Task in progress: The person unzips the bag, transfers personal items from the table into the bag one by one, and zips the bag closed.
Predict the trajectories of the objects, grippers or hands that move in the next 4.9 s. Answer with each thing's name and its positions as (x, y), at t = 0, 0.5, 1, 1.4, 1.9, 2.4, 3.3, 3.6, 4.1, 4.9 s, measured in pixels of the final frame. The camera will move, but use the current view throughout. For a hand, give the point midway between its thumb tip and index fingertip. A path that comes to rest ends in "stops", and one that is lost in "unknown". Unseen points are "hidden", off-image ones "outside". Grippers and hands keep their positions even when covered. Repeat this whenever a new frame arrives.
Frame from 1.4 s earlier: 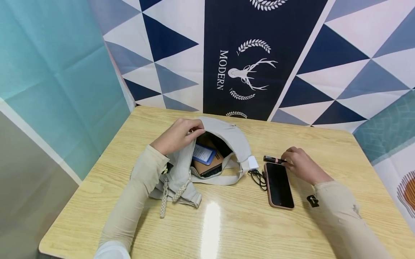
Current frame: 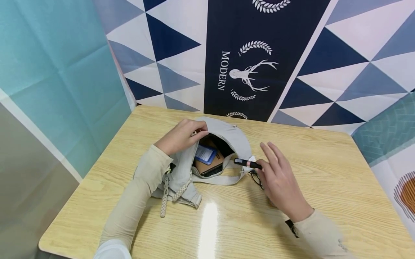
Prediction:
black lipstick tube with pink band: (248, 164) (216, 159) hidden hidden hidden hidden hidden hidden hidden hidden
left hand: (215, 134) (215, 135) (214, 134) (215, 136) (217, 137) (210, 148) (183, 193) (186, 195) (178, 189) (177, 190)
right hand: (265, 165) (229, 158) (217, 156) (216, 156) (212, 177) (203, 188) (194, 198) (196, 190) (203, 177) (209, 181)

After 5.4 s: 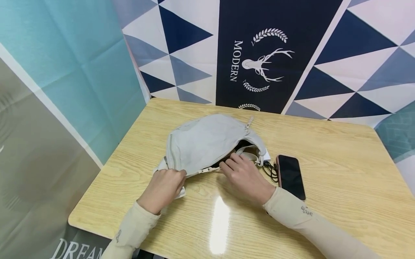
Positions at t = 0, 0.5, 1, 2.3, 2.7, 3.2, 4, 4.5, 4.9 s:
light grey zip bag: (207, 145) (207, 147) (207, 149) (214, 149) (212, 148) (211, 147) (209, 152) (205, 155) (205, 154)
left hand: (187, 180) (182, 185) (179, 192) (248, 158) (242, 152) (239, 155) (236, 163) (228, 169) (234, 165)
right hand: (230, 165) (246, 159) (264, 151) (283, 164) (295, 163) (295, 172) (282, 161) (263, 161) (257, 161)

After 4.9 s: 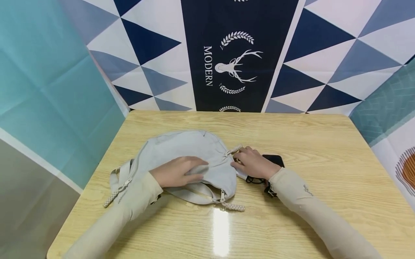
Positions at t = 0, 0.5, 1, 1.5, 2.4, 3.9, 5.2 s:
left hand: (213, 170) (232, 153) (237, 152) (231, 144) (207, 163) (150, 181) (157, 172)
right hand: (238, 163) (241, 156) (240, 155) (240, 161) (241, 160) (240, 162) (240, 149)

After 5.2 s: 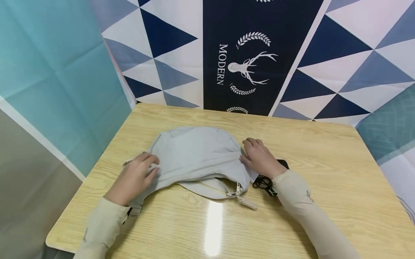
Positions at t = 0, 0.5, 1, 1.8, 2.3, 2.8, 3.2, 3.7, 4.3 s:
smartphone in pink case: (281, 171) (281, 171) (281, 171) (281, 171) (281, 171) (281, 171) (281, 171) (281, 171) (284, 182)
left hand: (165, 167) (201, 156) (210, 159) (207, 156) (206, 139) (210, 133) (209, 135) (207, 136) (205, 137)
right hand: (247, 150) (227, 162) (227, 168) (229, 178) (229, 181) (231, 179) (237, 178) (265, 173) (293, 187)

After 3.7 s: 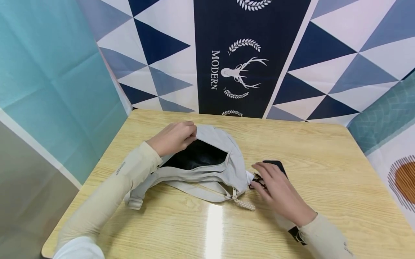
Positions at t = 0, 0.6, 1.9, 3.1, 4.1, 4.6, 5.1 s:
smartphone in pink case: (277, 174) (277, 182) (281, 181) (264, 176) (228, 170) (213, 164) (199, 160)
right hand: (259, 174) (287, 187) (291, 190) (278, 186) (244, 175) (227, 168) (210, 166)

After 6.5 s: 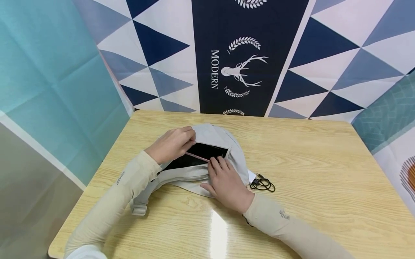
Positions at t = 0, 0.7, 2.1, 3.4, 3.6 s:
right hand: (212, 174) (219, 179) (265, 177) (271, 184) (276, 178)

